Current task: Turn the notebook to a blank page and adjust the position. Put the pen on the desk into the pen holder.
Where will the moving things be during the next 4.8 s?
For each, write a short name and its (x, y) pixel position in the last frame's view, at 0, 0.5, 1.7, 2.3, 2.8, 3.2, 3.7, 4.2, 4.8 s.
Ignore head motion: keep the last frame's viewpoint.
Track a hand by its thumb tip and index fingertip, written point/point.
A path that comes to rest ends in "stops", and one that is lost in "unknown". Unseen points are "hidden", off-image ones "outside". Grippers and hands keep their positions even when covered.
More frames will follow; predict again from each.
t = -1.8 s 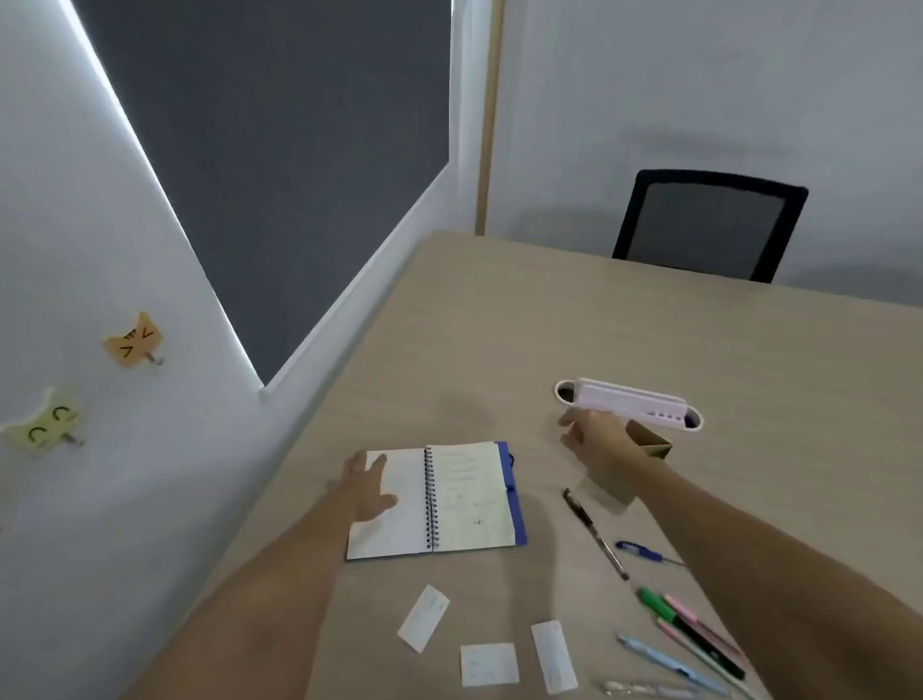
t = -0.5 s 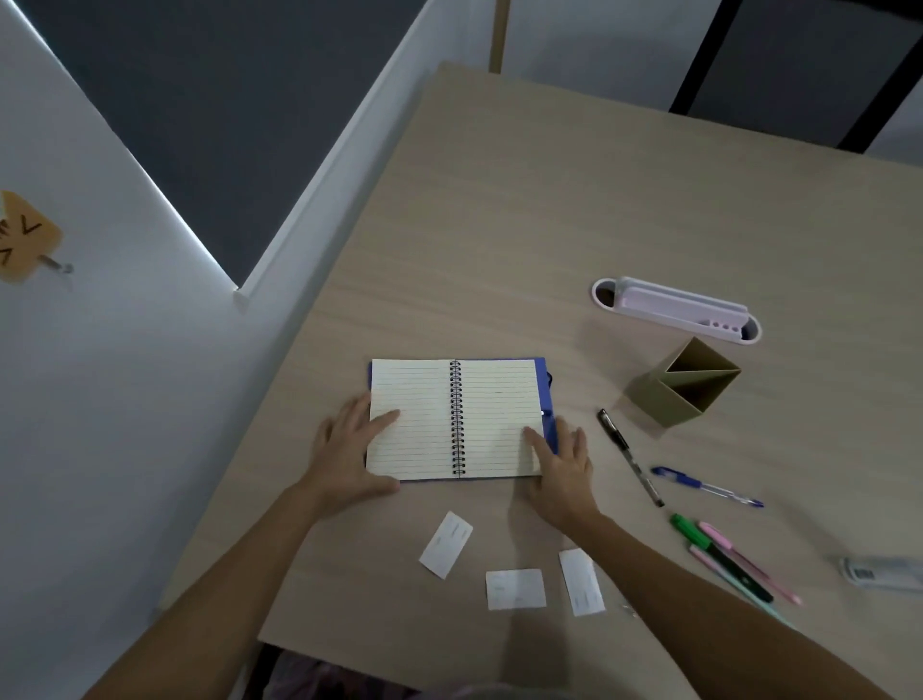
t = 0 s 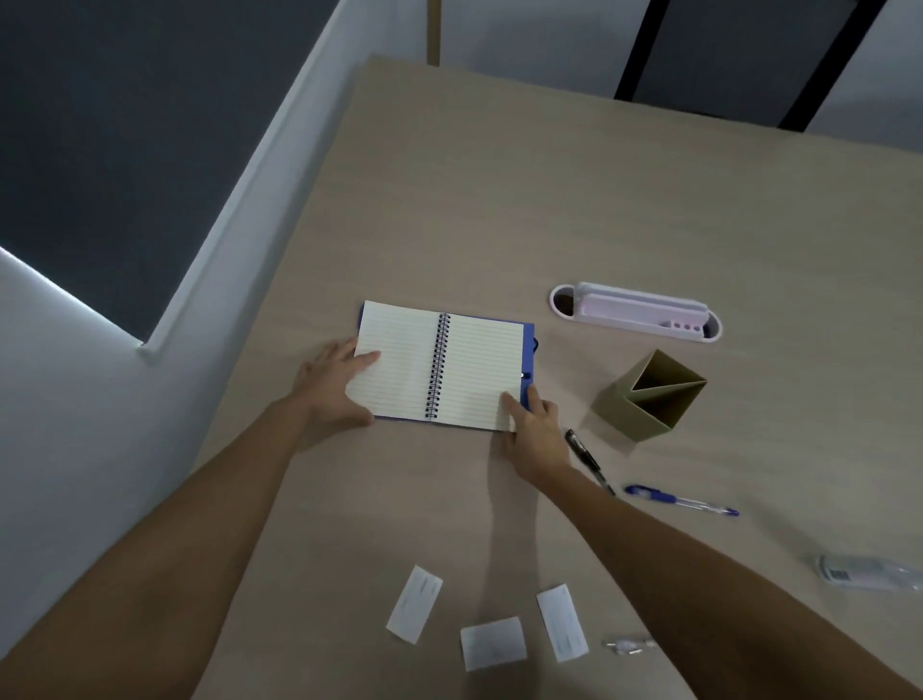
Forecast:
black pen: (594, 468) (604, 483) (655, 396) (652, 416) (652, 416) (652, 416) (652, 416) (652, 416) hidden
dark blue capped pen: (681, 501) (681, 501) (650, 363) (616, 364) stops
light blue pen: (682, 613) (682, 613) (682, 613) (660, 602) (589, 427) (596, 367) (577, 373) stops
pink pen: (725, 575) (725, 575) (725, 575) (671, 544) (733, 427) (657, 390) (629, 403) stops
green and black marker: (701, 577) (701, 577) (701, 577) (701, 577) (701, 577) (701, 577) (644, 546) (734, 405) (623, 382)
clear and blue-grey pen: (630, 645) (630, 645) (630, 645) (630, 645) (630, 645) (630, 645) (655, 635) (651, 440) (630, 378)
left hand: (371, 419)/(373, 349) (437, 404)/(430, 340) (661, 396)/(664, 391) (640, 614)/(638, 586) (628, 441)/(635, 436) (658, 367)/(655, 366) (644, 674)/(624, 627) (646, 453)/(646, 455) (670, 365)/(654, 377)
right hand: (514, 430)/(509, 393) (535, 450)/(525, 431) (741, 392)/(732, 385) (697, 547)/(700, 544) (821, 416)/(812, 415) (727, 398)/(716, 402) (679, 568)/(681, 552) (834, 412)/(833, 414) (716, 416)/(710, 399)

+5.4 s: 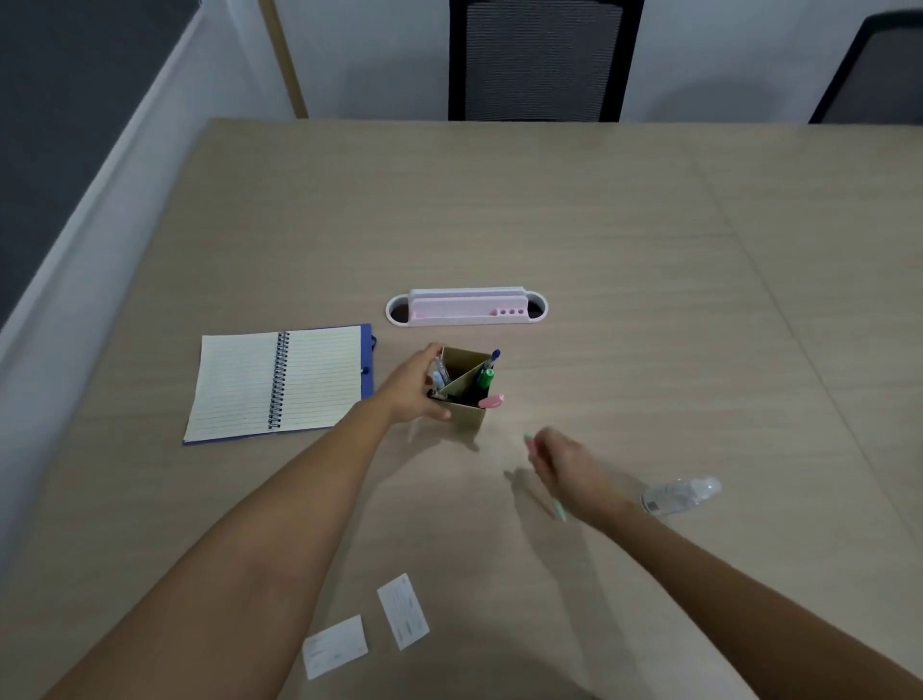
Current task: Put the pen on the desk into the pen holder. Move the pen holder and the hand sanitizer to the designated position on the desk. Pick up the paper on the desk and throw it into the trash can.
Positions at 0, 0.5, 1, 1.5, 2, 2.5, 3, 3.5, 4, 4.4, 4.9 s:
mint and pink pen: (548, 483) (488, 379) (440, 322) (440, 322) (440, 322) (440, 322) (440, 322) (440, 322) (440, 322) (440, 322) hidden
olive pen holder: (463, 387) (460, 379) (460, 347) (447, 321) stops
clear hand sanitizer bottle: (681, 495) (681, 495) (681, 495) (681, 495) (681, 495) (652, 441) (530, 309) (523, 313) stops
white paper slip: (258, 629) (258, 629) (258, 629) (258, 629) (258, 629) (258, 629) (258, 629) (258, 629) (258, 638) (228, 684) outside
white paper slip: (402, 611) (402, 611) (402, 611) (402, 611) (402, 611) (402, 611) (402, 611) (402, 611) (402, 614) (410, 614) (348, 646)
left hand: (452, 420)/(446, 352) (458, 416)/(448, 358) (460, 379)/(454, 355) (439, 348)/(428, 328) (484, 453)/(470, 411) (484, 455)/(469, 415) (482, 457)/(468, 416) (455, 469)/(453, 435) (243, 678)/(266, 602) outside/(222, 651) outside
right hand: (531, 446)/(542, 457) (485, 381)/(489, 374) (497, 379)/(475, 362) (478, 353)/(461, 332) (559, 482)/(554, 476) (617, 446)/(632, 447) (514, 331)/(523, 326) (525, 402)/(543, 380) (398, 634)/(385, 567) (409, 621)/(401, 601) (356, 649)/(310, 653)

